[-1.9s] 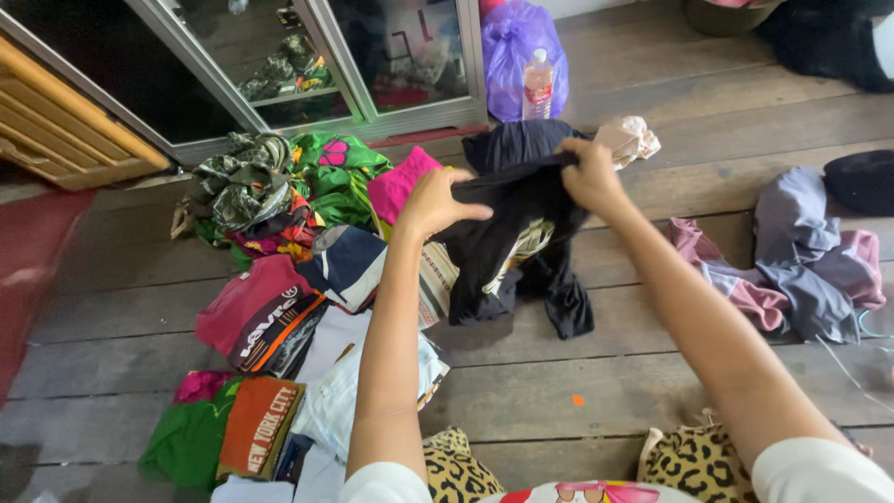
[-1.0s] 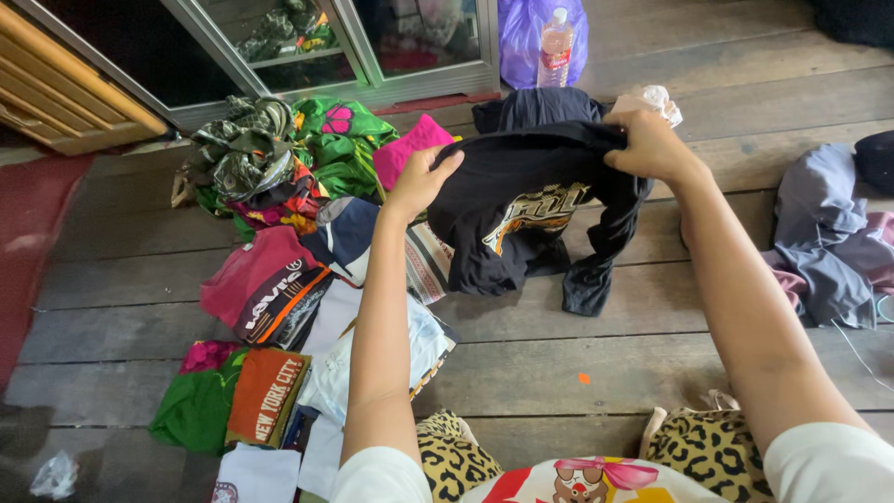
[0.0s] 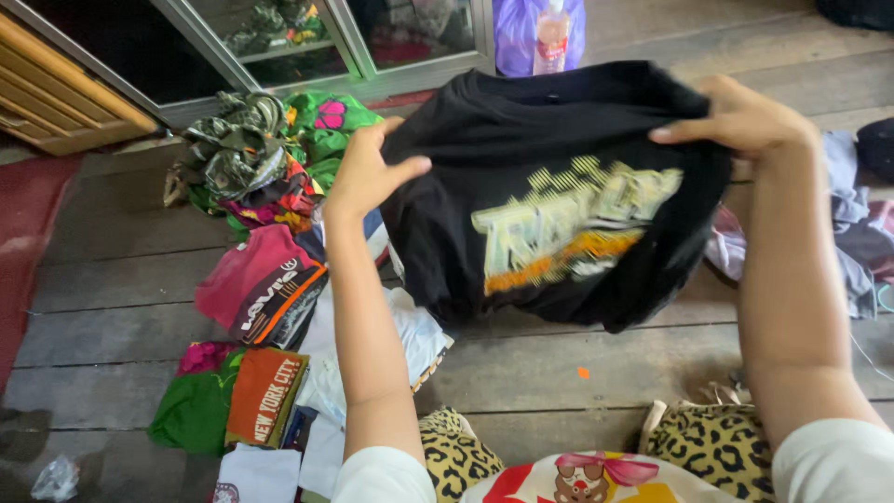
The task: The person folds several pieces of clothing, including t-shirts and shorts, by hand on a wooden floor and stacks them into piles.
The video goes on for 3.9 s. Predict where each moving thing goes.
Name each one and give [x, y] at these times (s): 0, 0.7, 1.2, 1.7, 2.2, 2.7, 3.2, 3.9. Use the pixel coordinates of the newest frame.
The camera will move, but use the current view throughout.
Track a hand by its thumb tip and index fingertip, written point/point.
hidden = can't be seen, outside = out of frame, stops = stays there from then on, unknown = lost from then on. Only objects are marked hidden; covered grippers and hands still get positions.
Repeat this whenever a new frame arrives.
black long-sleeve graphic shirt: [556, 203] [521, 208] [519, 208] [531, 264] [607, 261] [705, 156] [697, 128] [697, 128]
pink and lilac pants with dark waistband: [726, 245] [726, 245] [726, 245] [726, 245] [726, 245] [726, 245] [848, 109] [732, 135]
left hand: [427, 165]/[416, 130] [410, 147]/[401, 139] [402, 147]/[398, 164] [479, 264]/[464, 245] [627, 268]/[646, 245] [711, 144]/[713, 119] [760, 223]/[797, 167] [661, 143]/[667, 122]
right hand: [670, 140]/[674, 117] [630, 120]/[630, 113] [617, 120]/[612, 121] [606, 227]/[604, 214] [596, 279]/[601, 247] [729, 188]/[759, 165] [770, 222]/[778, 204] [750, 200]/[743, 186]

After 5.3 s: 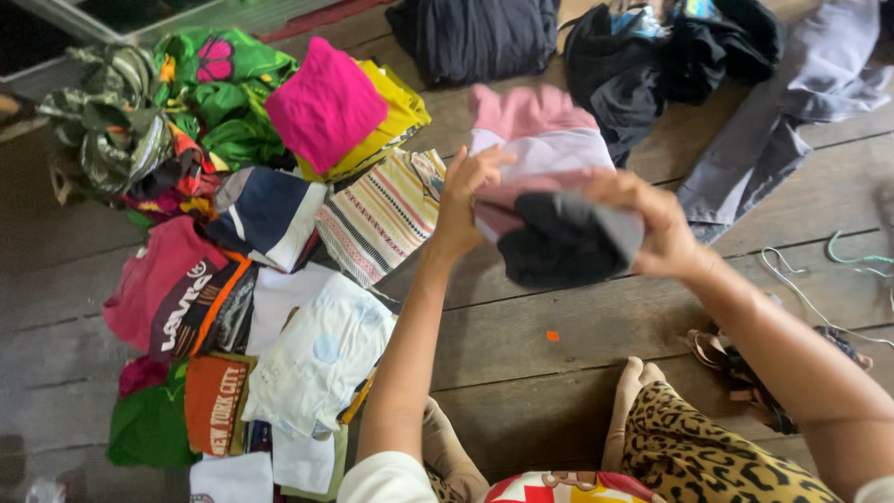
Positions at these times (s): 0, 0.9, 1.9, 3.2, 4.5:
pink and lilac pants with dark waistband: [548, 189] [523, 233] [320, 268] [239, 218] [239, 218]
gray pants with heathered waistband: [782, 119] [782, 119] [782, 119] [782, 119] [609, 182]
left hand: [508, 209]/[496, 176] [499, 256]/[461, 245] [300, 308]/[289, 291] [407, 211]/[390, 173] [537, 172]/[558, 174]
right hand: [602, 234]/[602, 198] [539, 248]/[561, 216] [342, 236]/[342, 227] [522, 229]/[511, 211] [609, 219]/[596, 202]

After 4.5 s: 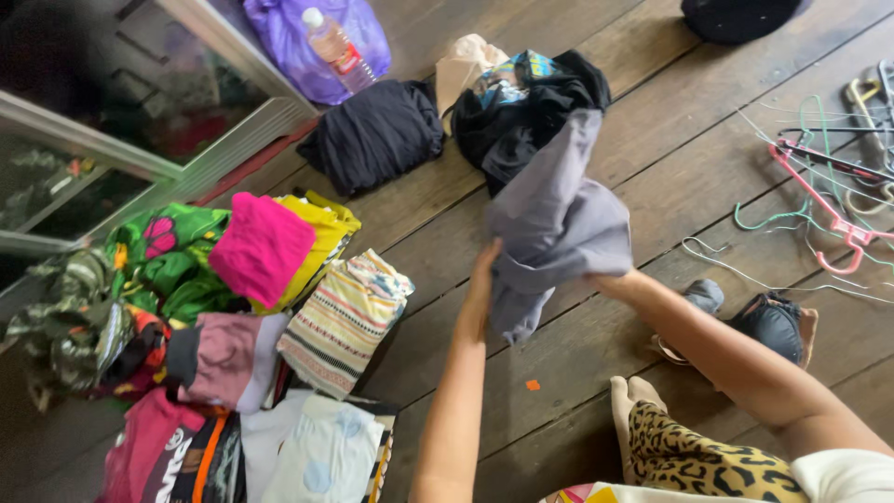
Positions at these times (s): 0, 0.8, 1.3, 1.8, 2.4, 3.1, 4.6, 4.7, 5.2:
gray pants with heathered waistband: [552, 231] [497, 339] [508, 331] [457, 309] [490, 306] [438, 276] [467, 283] [464, 286] [412, 283]
left hand: [484, 242]/[504, 237] [431, 320]/[427, 270] [459, 308]/[427, 265] [389, 290]/[388, 269] [351, 291]/[348, 281] [421, 313]/[405, 266] [451, 320]/[423, 317] [457, 309]/[420, 312] [398, 321]/[364, 287]
right hand: [556, 268]/[541, 255] [490, 297]/[482, 270] [493, 251]/[497, 242] [539, 284]/[497, 242] [561, 242]/[553, 217] [472, 296]/[436, 202] [483, 278]/[508, 238] [480, 293]/[509, 247] [430, 285]/[425, 285]

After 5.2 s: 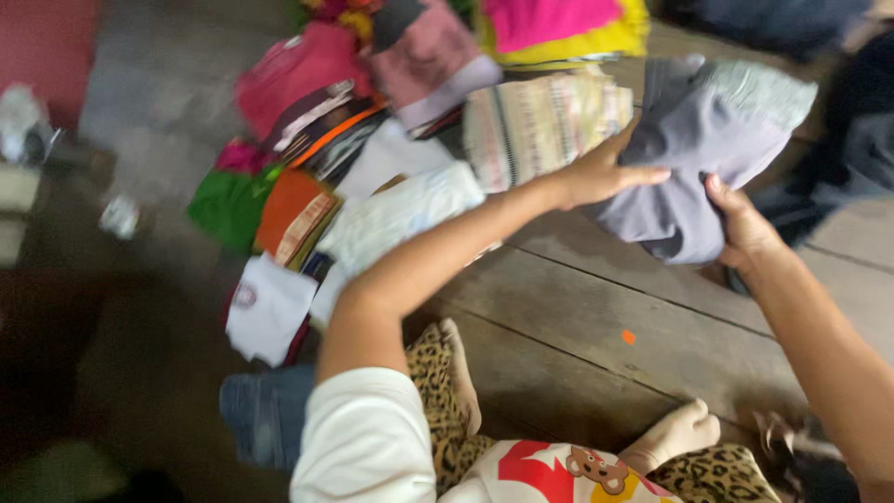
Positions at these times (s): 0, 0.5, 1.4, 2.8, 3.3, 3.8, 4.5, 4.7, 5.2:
black long-sleeve graphic shirt: [852, 161] [852, 161] [852, 161] [852, 161] [852, 161] [852, 161] outside outside outside
gray pants with heathered waistband: [698, 156] [423, 147] [406, 52] stops
stack of folded magenta and yellow clothes: [559, 25] [559, 25] [559, 25] outside outside outside outside stops
left hand: [666, 177]/[643, 115] [370, 149]/[367, 131] [417, 75]/[400, 43] outside [851, 134]/[858, 116] outside [893, 139]/outside outside [816, 202]/outside
right hand: [709, 175]/[678, 169] [453, 132]/[447, 117] [420, 75]/[413, 41] outside outside outside outside outside outside

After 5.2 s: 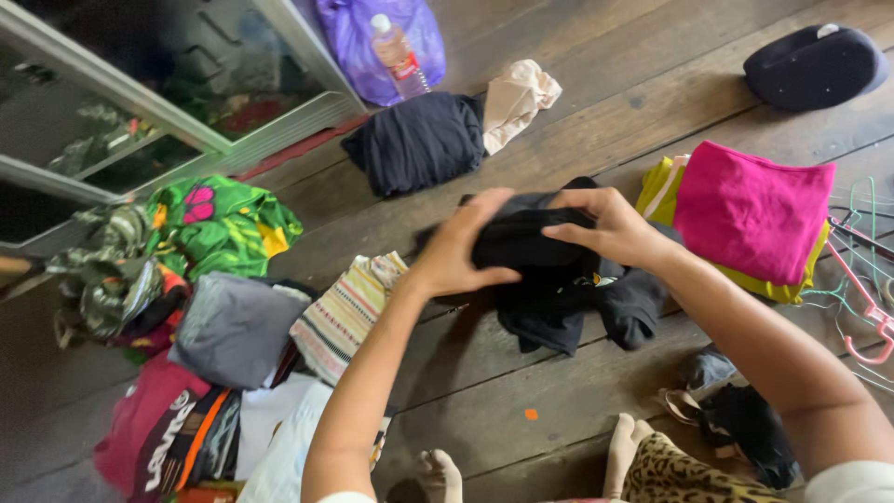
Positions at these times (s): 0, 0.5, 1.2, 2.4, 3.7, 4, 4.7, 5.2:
black long-sleeve graphic shirt: [559, 265] [480, 299] [537, 296] [516, 303] [573, 307] [410, 246] [491, 246] [479, 242]
left hand: [504, 274]/[500, 206] [348, 243]/[351, 225] [417, 234]/[430, 257] [484, 332]/[481, 288] [409, 382]/[395, 368] [299, 329]/[320, 320] [453, 386]/[454, 380] [403, 325]/[406, 327]
right hand: [551, 228]/[549, 220] [583, 289]/[598, 260] [571, 156]/[586, 139] [534, 227]/[534, 221] unknown

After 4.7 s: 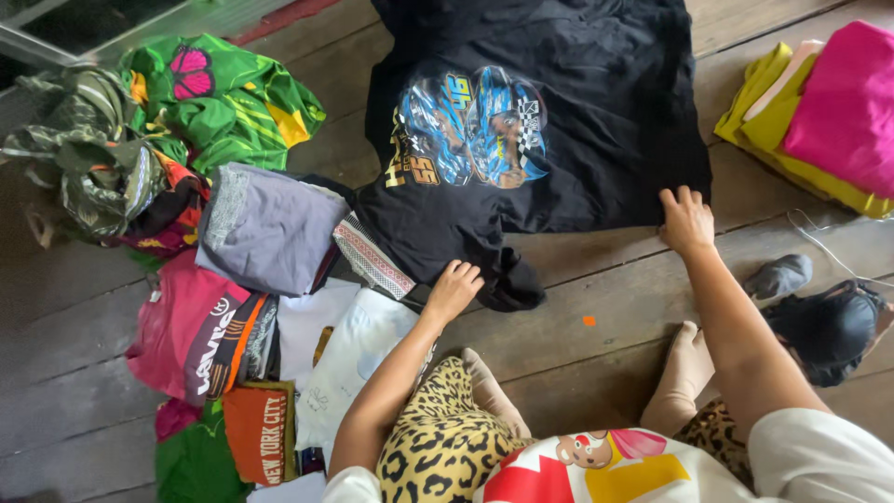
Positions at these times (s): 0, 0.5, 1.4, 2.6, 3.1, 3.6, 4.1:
black long-sleeve graphic shirt: [531, 133] [529, 130] [497, 111] [494, 130] [513, 131] [528, 136] [531, 135]
left hand: [476, 286]/[479, 280] [440, 228]/[441, 230] [327, 203]/[321, 214] [362, 206]/[357, 197] [354, 203]/[372, 191] [481, 71]/[478, 58] [531, 9]/[534, 9]
right hand: [661, 230]/[660, 204] [673, 173]/[673, 184] [705, 90]/[709, 94] [574, 81]/[564, 84] [564, 217]/[584, 162] [647, 105]/[650, 82] [642, 77]/[648, 67]

